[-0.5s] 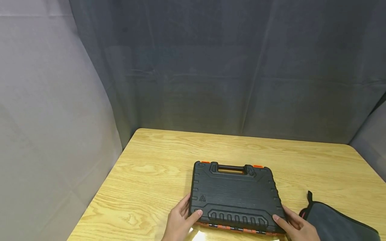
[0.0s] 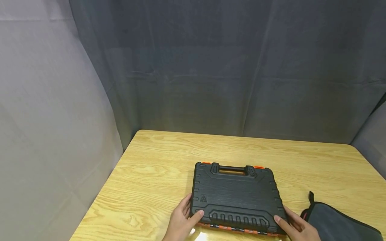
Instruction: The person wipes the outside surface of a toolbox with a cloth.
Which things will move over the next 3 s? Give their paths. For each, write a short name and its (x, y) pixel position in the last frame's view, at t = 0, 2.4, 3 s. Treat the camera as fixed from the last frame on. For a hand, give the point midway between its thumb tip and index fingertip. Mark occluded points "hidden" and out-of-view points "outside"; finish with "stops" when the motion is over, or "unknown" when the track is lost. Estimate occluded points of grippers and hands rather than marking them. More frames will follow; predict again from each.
gray and pink cleaning cloth: (340, 225) (317, 206) hidden
left hand: (202, 197) (201, 174) unknown
right hand: (284, 207) (322, 196) unknown

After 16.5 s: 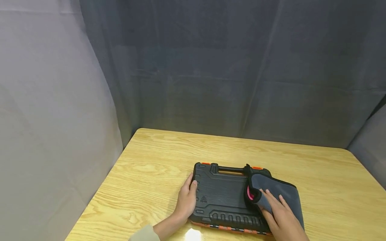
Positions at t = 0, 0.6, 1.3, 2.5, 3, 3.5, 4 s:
gray and pink cleaning cloth: (275, 201) (257, 195) (213, 199) (259, 204) (279, 208) (284, 203) hidden
right hand: (262, 197) (248, 190) (200, 202) (245, 207) (266, 211) (281, 187) unknown

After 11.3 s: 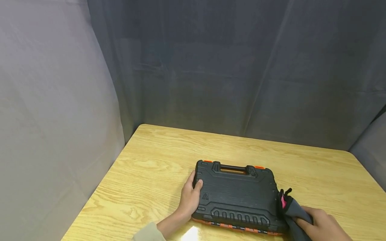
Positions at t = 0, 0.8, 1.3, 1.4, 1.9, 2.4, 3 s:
gray and pink cleaning cloth: (296, 217) (251, 204) (222, 214) (218, 215) (218, 217) (229, 219) (248, 221)
right hand: (294, 214) (235, 205) (210, 236) (206, 239) (207, 239) (219, 239) (236, 238)

